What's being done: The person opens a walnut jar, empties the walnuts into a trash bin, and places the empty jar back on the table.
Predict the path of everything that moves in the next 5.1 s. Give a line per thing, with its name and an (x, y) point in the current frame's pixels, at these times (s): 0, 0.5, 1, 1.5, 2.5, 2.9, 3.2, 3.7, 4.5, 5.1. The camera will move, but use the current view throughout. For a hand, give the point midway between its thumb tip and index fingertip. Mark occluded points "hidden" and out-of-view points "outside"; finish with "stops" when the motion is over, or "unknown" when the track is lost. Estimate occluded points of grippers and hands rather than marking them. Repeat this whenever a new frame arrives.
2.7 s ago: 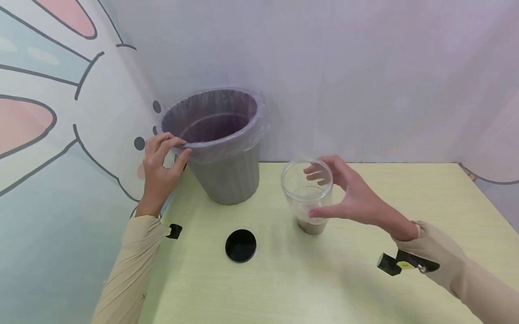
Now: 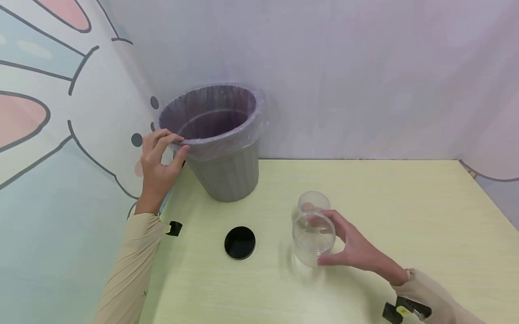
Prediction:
empty clear plastic jar: (313, 238) (308, 248) (308, 252) stops
clear jar with walnuts: (313, 209) (313, 209) (313, 209) (313, 209) (313, 209) (313, 209) (313, 209) (312, 210) (312, 206) (320, 200)
left hand: (181, 142) (181, 143) (181, 143) (180, 143) (208, 166) (224, 175) (237, 182) (254, 188) (270, 195) (286, 194)
right hand: (318, 241) (313, 251) (313, 257) (314, 258) (337, 234) (334, 226) (329, 219) (320, 216) (317, 211) (324, 204)

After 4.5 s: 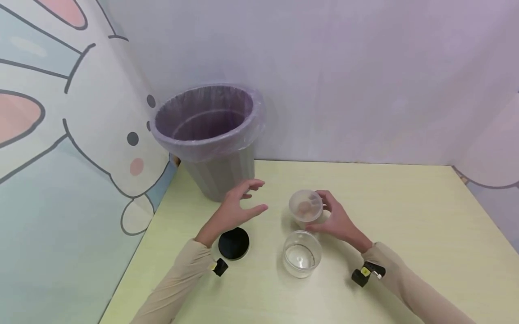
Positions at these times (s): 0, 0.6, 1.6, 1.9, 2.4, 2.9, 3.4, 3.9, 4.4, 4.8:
translucent round lid: (306, 204) (312, 199) (292, 201) (289, 201) (290, 203) (290, 201) (294, 203) stops
left hand: (265, 197) (281, 197) (294, 201) (297, 204) (298, 206) (295, 199) (297, 213) (297, 217) (302, 208) (303, 208)
right hand: (311, 213) (317, 207) (302, 207) (300, 206) (301, 207) (302, 206) (304, 207) (306, 209) stops

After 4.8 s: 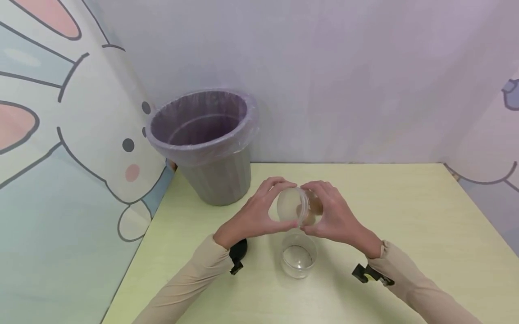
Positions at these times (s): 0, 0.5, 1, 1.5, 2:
left hand: (298, 208) (295, 218) (299, 215) (300, 212) (295, 222)

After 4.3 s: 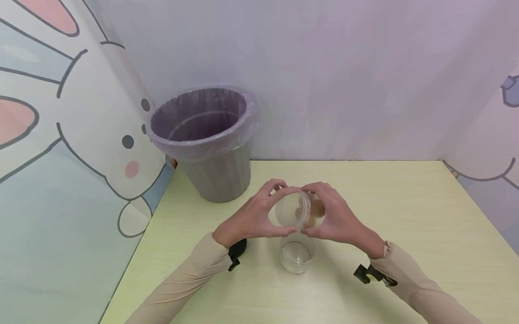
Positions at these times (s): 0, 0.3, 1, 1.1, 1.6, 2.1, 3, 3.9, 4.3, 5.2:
translucent round lid: (291, 210) (292, 209) (289, 210) (287, 209) (285, 205) (277, 203) (256, 201) (250, 204) (250, 207) (247, 211)
left hand: (299, 214) (299, 214) (296, 215) (295, 213) (290, 207) (283, 204) (264, 202) (256, 206) (256, 208) (253, 212)

